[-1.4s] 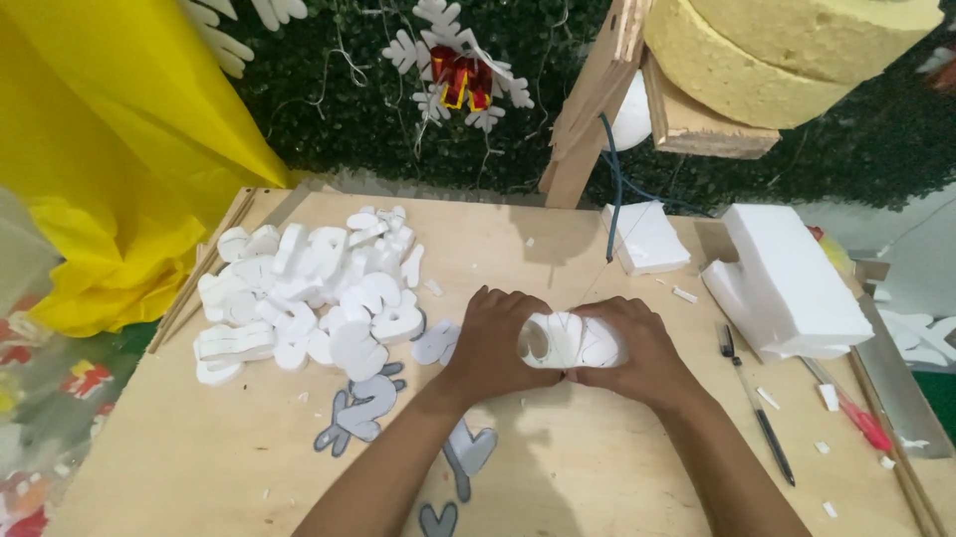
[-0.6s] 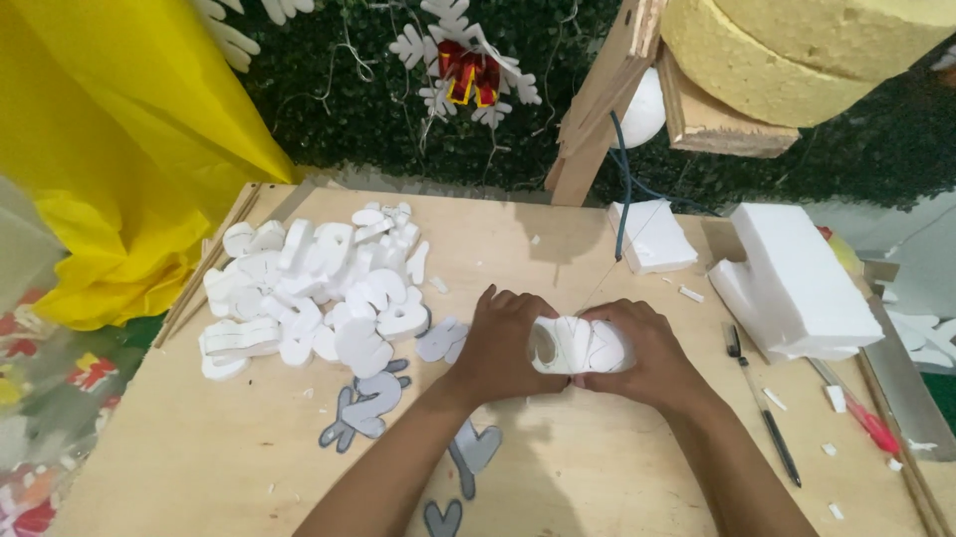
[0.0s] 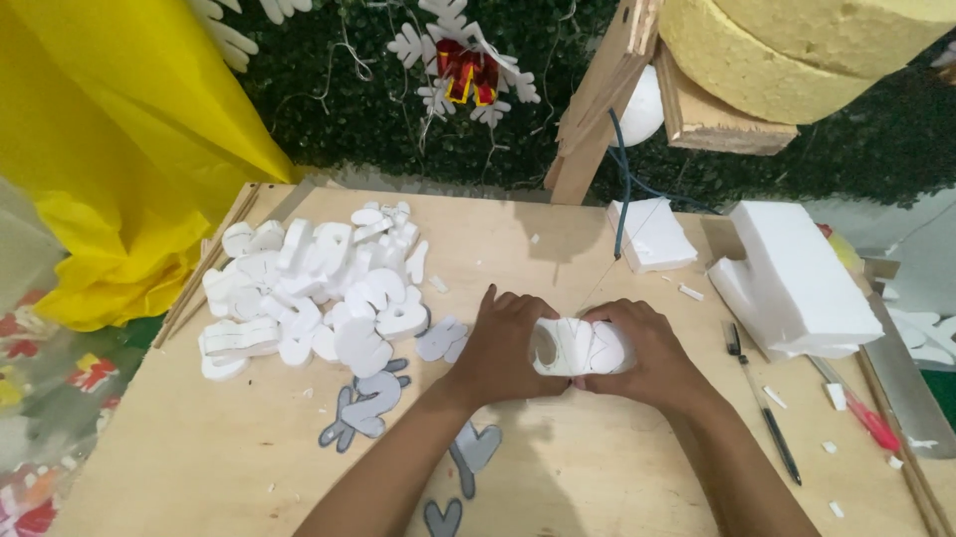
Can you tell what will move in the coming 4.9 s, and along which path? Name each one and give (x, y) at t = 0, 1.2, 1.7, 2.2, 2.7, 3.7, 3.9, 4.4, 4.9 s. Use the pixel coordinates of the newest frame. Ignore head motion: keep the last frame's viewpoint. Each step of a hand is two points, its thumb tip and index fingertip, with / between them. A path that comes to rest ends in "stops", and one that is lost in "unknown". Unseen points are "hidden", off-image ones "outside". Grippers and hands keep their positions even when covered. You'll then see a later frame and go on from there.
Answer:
white foam block with traced outline: (605, 348) (602, 357) (607, 359) (611, 364) (634, 412) outside stops
white foam letter W: (568, 345) (570, 349) (568, 349) (570, 350) (566, 377) (565, 439) (578, 409) (616, 380) (608, 331)
white foam offcut with letter-shaped hole: (542, 346) (542, 353) (544, 353) (545, 355) (546, 382) (516, 490) (495, 496) stops
small white foam scrap: hidden hidden hidden hidden hidden (606, 372) (605, 375) (600, 383) (596, 391)
left hand: (569, 384)/(555, 322) (569, 389)/(556, 327) (569, 390)/(555, 326) (568, 391)/(549, 326) (561, 421)/(552, 351) (565, 451)/(551, 405) (568, 426)/(550, 398) (550, 440)/(544, 413) (550, 424)/(561, 384)
right hand: (578, 385)/(583, 322) (579, 391)/(585, 327) (580, 393)/(585, 329) (582, 393)/(589, 331) (577, 386)/(585, 355) (604, 389)/(619, 376) (592, 396)/(600, 378) (618, 384)/(607, 364) (594, 354)/(608, 318)

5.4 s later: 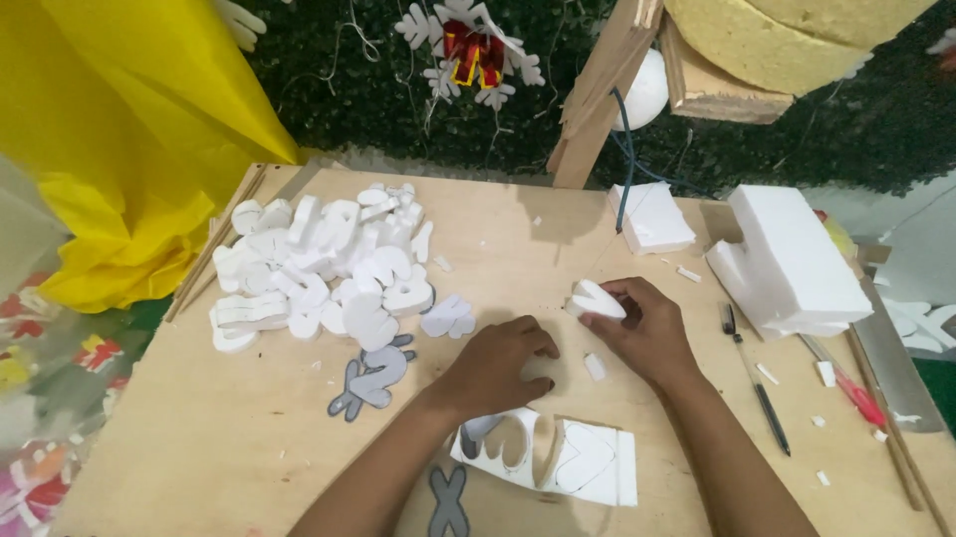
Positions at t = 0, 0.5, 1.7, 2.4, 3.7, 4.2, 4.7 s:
right hand: (588, 321)/(601, 296) (585, 321)/(595, 295) (588, 318)/(594, 289) (588, 324)/(594, 293) (579, 338)/(585, 305) stops

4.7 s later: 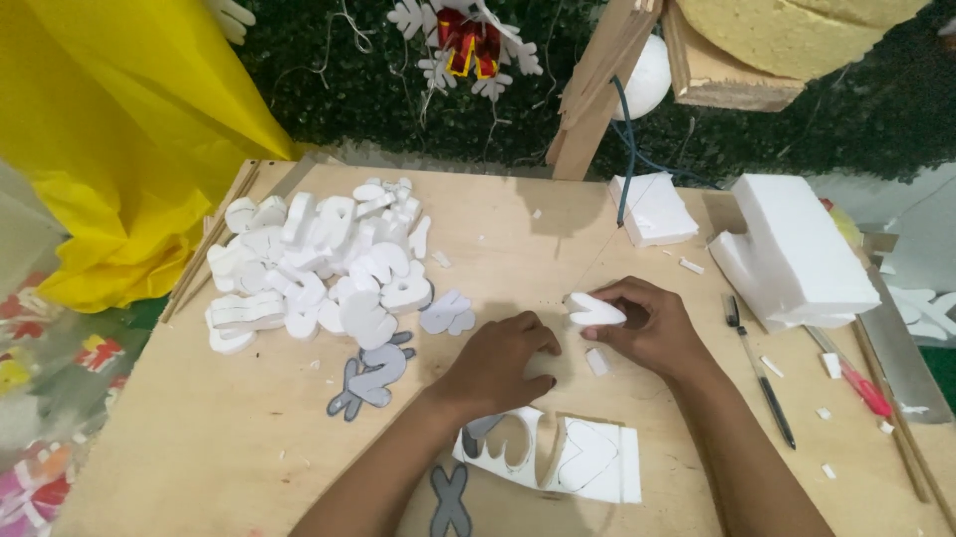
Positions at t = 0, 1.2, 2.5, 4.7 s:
white foam letter W: (595, 312) (593, 341) (552, 354) (356, 244)
left hand: (546, 380)/(553, 354) (540, 332)/(542, 336) (548, 368)/(542, 331) unknown
right hand: (582, 335)/(587, 301) (586, 366)/(583, 327) (579, 376)/(579, 346) outside

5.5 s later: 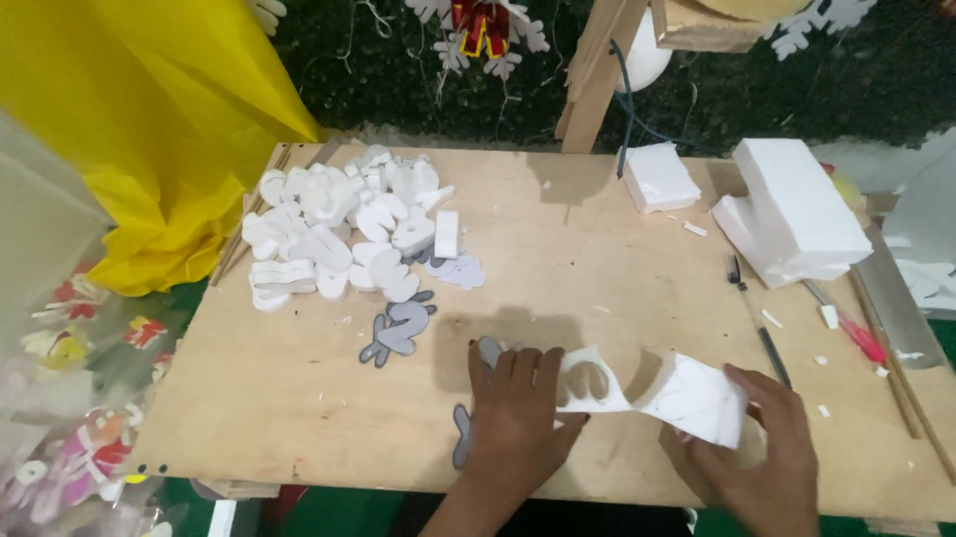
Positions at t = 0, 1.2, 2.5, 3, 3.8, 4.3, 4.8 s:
white foam block with traced outline: (696, 400) (865, 464) (593, 307) (591, 305) (577, 295) stops
left hand: (581, 413)/(557, 352) (737, 536)/(755, 513) (557, 314)/(547, 314) (555, 286)/(544, 278) (564, 308)/(535, 316) (558, 305)/(532, 299) (552, 323)/(551, 286)
right hand: (692, 436)/(732, 368) (902, 497)/(916, 449) (605, 330)/(595, 286) (595, 339)/(598, 288) (613, 308)/(614, 282) (598, 316)/(590, 282) (607, 311)/(591, 291)

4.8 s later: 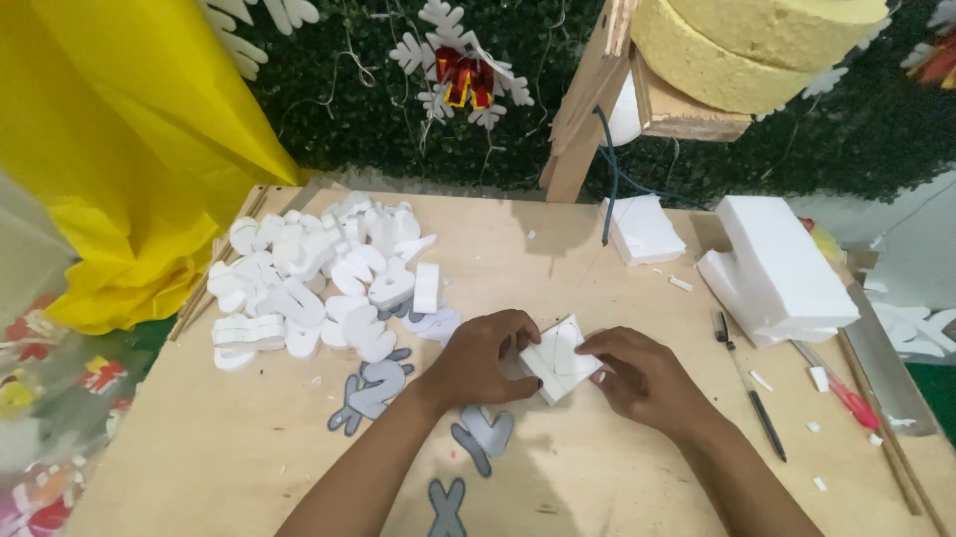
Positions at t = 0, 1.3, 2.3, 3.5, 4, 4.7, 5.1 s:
left hand: (535, 385)/(534, 345) (539, 365)/(537, 335) stops

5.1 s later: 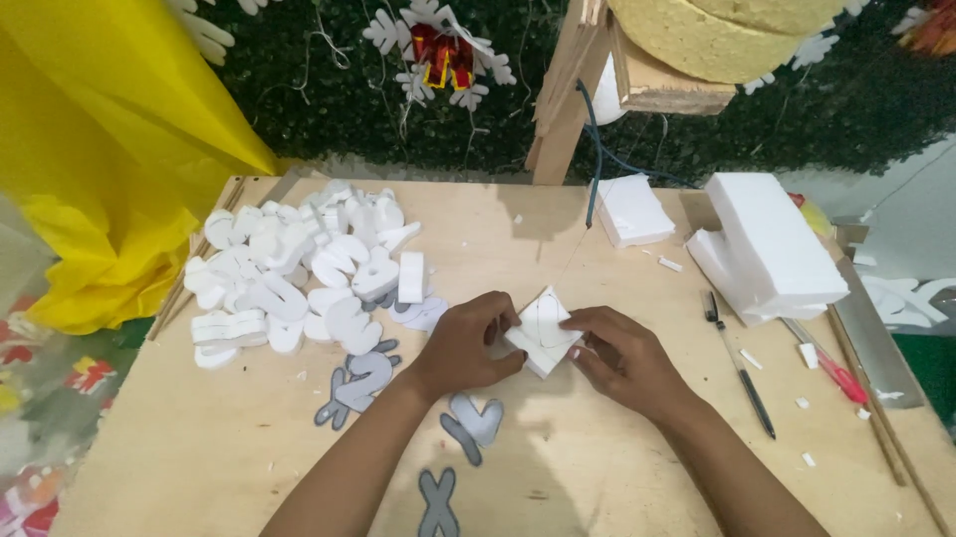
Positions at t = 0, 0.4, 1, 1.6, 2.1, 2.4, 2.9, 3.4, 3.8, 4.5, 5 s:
white foam block with traced outline: (544, 331) (542, 330) (541, 328) (539, 326) (540, 324) (539, 321) (539, 319) (539, 316) (539, 314) stops
left hand: (523, 356)/(513, 328) (522, 355)/(511, 329) (521, 353)/(508, 327) (517, 351)/(508, 325) (518, 349)/(507, 323) (517, 348)/(507, 322) (520, 344)/(507, 319) (519, 341)/(507, 316) (517, 336)/(507, 311) stops
right hand: (571, 352)/(562, 329) (569, 350)/(562, 329) (569, 353)/(580, 329) (569, 351)/(583, 329) (568, 347)/(580, 326) (569, 346)/(578, 324) (569, 342)/(580, 320) (570, 339)/(581, 318) (568, 336)/(580, 318) (570, 330)/(580, 317) (569, 328)/(580, 314)

